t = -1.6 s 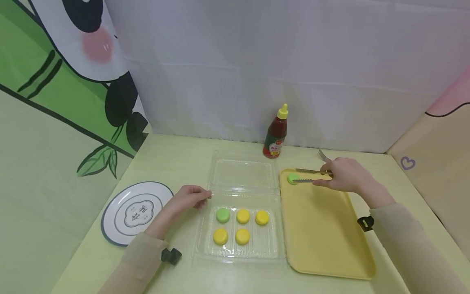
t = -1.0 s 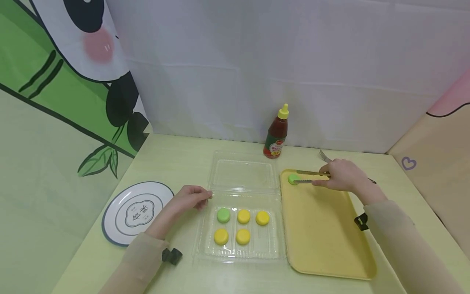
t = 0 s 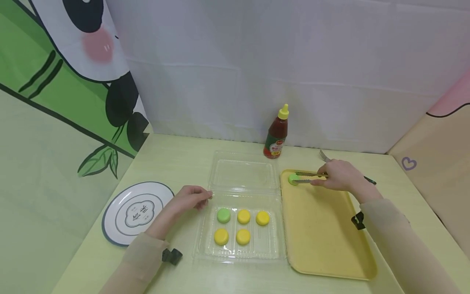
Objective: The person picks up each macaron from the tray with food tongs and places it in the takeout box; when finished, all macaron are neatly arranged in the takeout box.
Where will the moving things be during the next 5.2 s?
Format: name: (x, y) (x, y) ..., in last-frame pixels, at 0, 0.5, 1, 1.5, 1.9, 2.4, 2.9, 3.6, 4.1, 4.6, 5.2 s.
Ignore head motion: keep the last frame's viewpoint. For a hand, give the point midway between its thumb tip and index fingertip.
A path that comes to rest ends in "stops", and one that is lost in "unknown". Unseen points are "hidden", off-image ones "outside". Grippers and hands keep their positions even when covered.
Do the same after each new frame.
green macaron: (294, 179) (294, 179) (294, 179) (295, 178) (293, 178) (285, 182) (277, 193) (269, 211) (265, 224) (264, 233) (264, 236)
metal food tongs: (326, 177) (325, 177) (326, 176) (329, 174) (329, 176) (323, 179) (316, 187) (308, 204) (304, 216) (302, 222) (300, 225)
right hand: (308, 181) (308, 181) (309, 181) (312, 180) (313, 182) (311, 184) (303, 194) (295, 211) (291, 223) (289, 230) (287, 233)

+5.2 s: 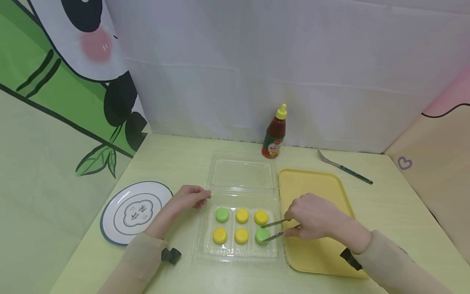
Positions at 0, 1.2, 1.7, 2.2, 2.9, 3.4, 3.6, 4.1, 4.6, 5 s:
metal food tongs: (298, 224) (296, 225) (296, 225) (298, 223) (303, 213) (316, 193) (325, 186) (345, 176) (364, 182) (375, 196)
right hand: (285, 231) (283, 233) (283, 232) (284, 230) (283, 218) (296, 197) (304, 188) (322, 176) (345, 184) (356, 193)

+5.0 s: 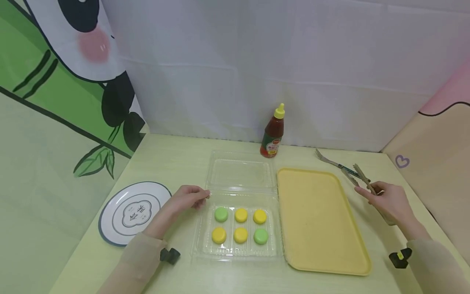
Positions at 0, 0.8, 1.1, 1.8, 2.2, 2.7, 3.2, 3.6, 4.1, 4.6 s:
metal food tongs: (373, 194) (373, 207) (373, 209) (372, 210) (372, 210) (372, 210) stops
left hand: (203, 195) (203, 195) (203, 195) (203, 195) (203, 195) (202, 193) (199, 188) (199, 176) (197, 169) (202, 171)
right hand: (354, 191) (361, 205) (356, 206) (355, 206) (356, 205) (356, 202) (345, 183) (316, 173) (284, 171) (270, 171)

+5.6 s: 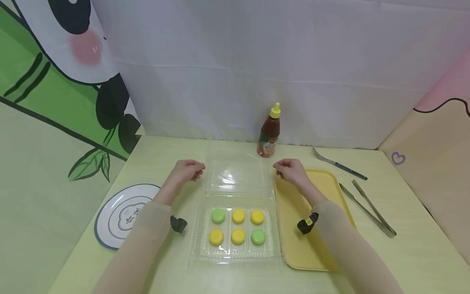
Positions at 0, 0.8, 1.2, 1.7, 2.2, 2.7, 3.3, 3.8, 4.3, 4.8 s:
clear plastic hinged takeout box: (237, 203) (238, 201) (238, 205) (238, 220) (238, 224) stops
left hand: (198, 167) (195, 162) (191, 170) (189, 190) (189, 207) (191, 213) (190, 216) (188, 226) (190, 232) (190, 234)
right hand: (268, 166) (275, 161) (279, 171) (281, 194) (279, 213) (276, 220) (276, 223) (280, 230) (279, 237) (277, 237)

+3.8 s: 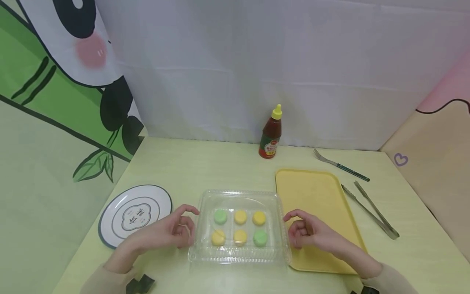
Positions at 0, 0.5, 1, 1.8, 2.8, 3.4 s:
left hand: (190, 226) (192, 232) (192, 234) (189, 252) (187, 258) (188, 258)
right hand: (281, 231) (279, 237) (277, 238) (279, 256) (282, 261) (282, 261)

